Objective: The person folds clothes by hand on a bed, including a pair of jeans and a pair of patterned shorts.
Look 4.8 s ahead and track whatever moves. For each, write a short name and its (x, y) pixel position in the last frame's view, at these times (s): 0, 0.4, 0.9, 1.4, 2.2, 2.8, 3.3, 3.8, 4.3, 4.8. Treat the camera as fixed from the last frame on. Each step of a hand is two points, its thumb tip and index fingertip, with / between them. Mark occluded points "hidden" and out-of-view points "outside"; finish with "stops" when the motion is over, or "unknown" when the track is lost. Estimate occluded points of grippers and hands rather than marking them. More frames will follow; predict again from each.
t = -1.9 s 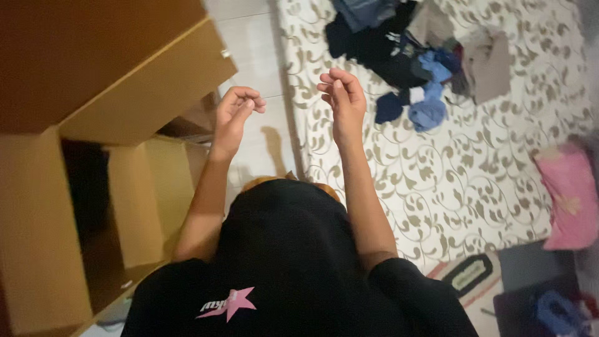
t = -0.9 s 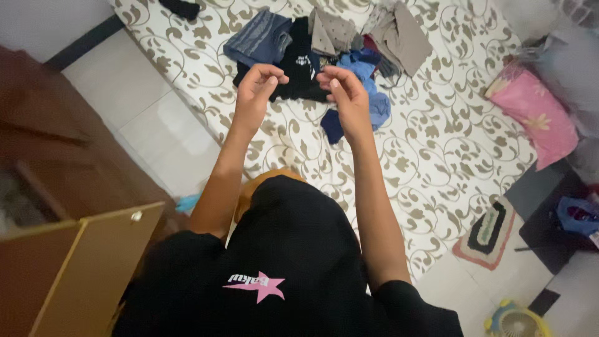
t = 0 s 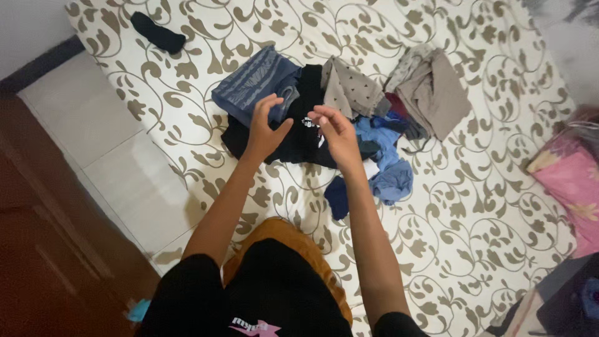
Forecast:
blue patterned shorts: (255, 84) (252, 71) (303, 86) (379, 144) (402, 204) (418, 179) (404, 161) (463, 131) (384, 150) (435, 143)
left hand: (290, 121)/(281, 100) (291, 67)/(265, 49) (300, 76)/(301, 67) (393, 139)/(394, 122) (501, 251)/(508, 222) (514, 184)/(530, 177) (448, 127)/(457, 123) (493, 91)/(528, 81) (421, 107)/(419, 104) (497, 151)/(502, 141)
right hand: (321, 118)/(316, 109) (330, 73)/(327, 68) (320, 80)/(328, 65) (400, 145)/(410, 141) (534, 244)/(542, 240) (575, 250)/(580, 232) (556, 220)/(562, 204) (574, 188)/outside (485, 183)/(488, 173) (548, 227)/(575, 220)

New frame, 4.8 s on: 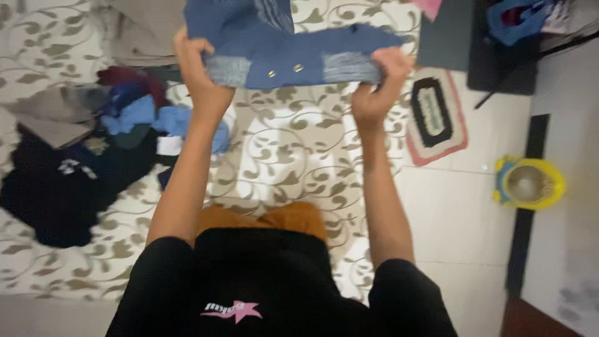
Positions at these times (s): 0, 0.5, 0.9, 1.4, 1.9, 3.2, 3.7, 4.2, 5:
blue patterned shorts: (285, 47) (310, 86) (302, 115) (291, 157) (290, 168) (283, 171) (276, 181) (276, 174) (273, 178)
left hand: (235, 58)/(208, 52) (278, 124)/(269, 114) (282, 159)/(279, 146) (262, 205)/(269, 191) (266, 201)/(272, 189) (257, 171)/(265, 169) (252, 184)/(255, 167) (248, 176)/(245, 159) (267, 178)/(262, 165)
right hand: (370, 83)/(377, 55) (329, 120)/(335, 122) (280, 159)/(281, 158) (282, 167)/(283, 164) (282, 173)/(281, 167) (275, 184)/(280, 167) (281, 195)/(285, 184) (268, 197)/(293, 176) (268, 201)/(259, 189)

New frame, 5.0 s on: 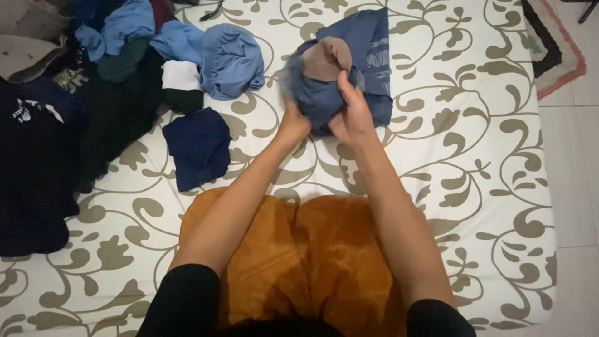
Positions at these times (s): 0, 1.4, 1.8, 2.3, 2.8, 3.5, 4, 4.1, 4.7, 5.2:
blue patterned shorts: (337, 75) (327, 88) (324, 83) (303, 90) (327, 97) (356, 89) (355, 100) (355, 97) (352, 102) (347, 117)
left hand: (318, 110)/(307, 92) (295, 108)/(272, 73) (266, 84)/(272, 81) (241, 82)/(224, 71) (300, 103)/(282, 71) (326, 138)/(329, 107) (333, 141)/(332, 121) (334, 140)/(333, 116) (342, 148)/(348, 124) (349, 159)/(357, 136)
right hand: (347, 73)/(323, 68) (343, 88)/(346, 71) (374, 79)/(407, 53) (347, 102)/(344, 81) (355, 127)/(362, 75) (347, 93)/(351, 87) (343, 99)/(345, 99) (353, 89)/(353, 89) (346, 95)/(345, 99) (335, 113)/(336, 118)

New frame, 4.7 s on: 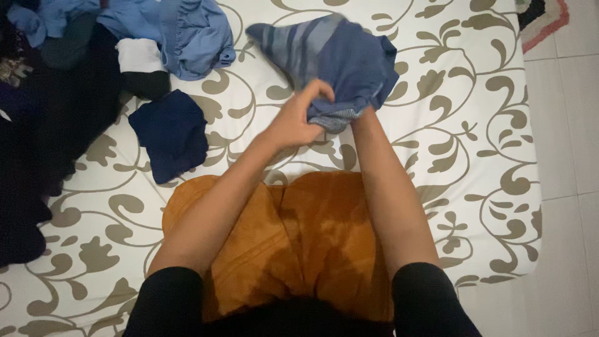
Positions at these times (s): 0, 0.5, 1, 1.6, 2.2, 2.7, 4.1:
blue patterned shorts: (332, 66) (327, 83) (296, 72) (325, 50) (315, 53) (311, 37) (308, 47)
left hand: (323, 120)/(328, 91) (333, 131)/(339, 104) (201, 57)/(217, 48) (278, 66)/(278, 46) (248, 55)/(239, 35) (273, 88)/(272, 49) (232, 87)/(238, 78)
right hand: (325, 58)/(325, 62) (315, 79)/(316, 84) (364, 37)/(357, 46) (309, 56)/(326, 11) (300, 69)/(309, 48) (303, 77)/(289, 53) (383, 86)/(378, 84)

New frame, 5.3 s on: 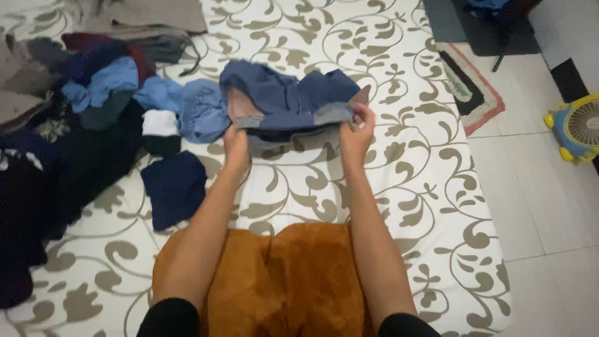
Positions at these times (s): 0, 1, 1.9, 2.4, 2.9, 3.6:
blue patterned shorts: (292, 101) (311, 129) (310, 133) (294, 144) (276, 130) (280, 140)
left hand: (242, 126)/(247, 122) (278, 159)/(270, 122) (276, 155)/(275, 131) (257, 140)/(249, 124) (233, 121)/(243, 123) (230, 124)/(260, 128)
right hand: (344, 118)/(354, 107) (295, 120)/(293, 115) (287, 135)/(277, 131) (293, 129)/(287, 127) (283, 140)/(283, 134) (289, 118)/(288, 126)

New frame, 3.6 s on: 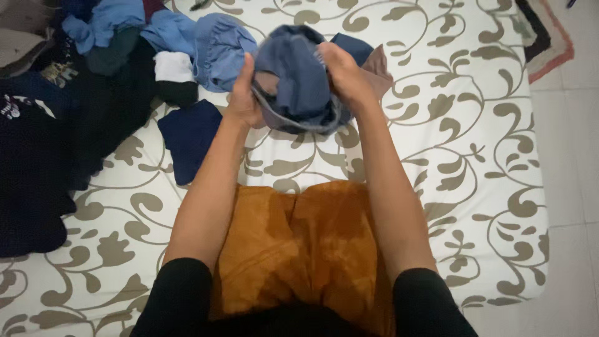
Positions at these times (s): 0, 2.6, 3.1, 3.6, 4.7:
blue patterned shorts: (307, 80) (292, 70) (312, 78) (283, 69) (307, 84)
left hand: (249, 55)/(284, 63) (223, 80)/(220, 62) (300, 112)/(294, 88) (226, 65)/(234, 59) (298, 97)/(290, 70)

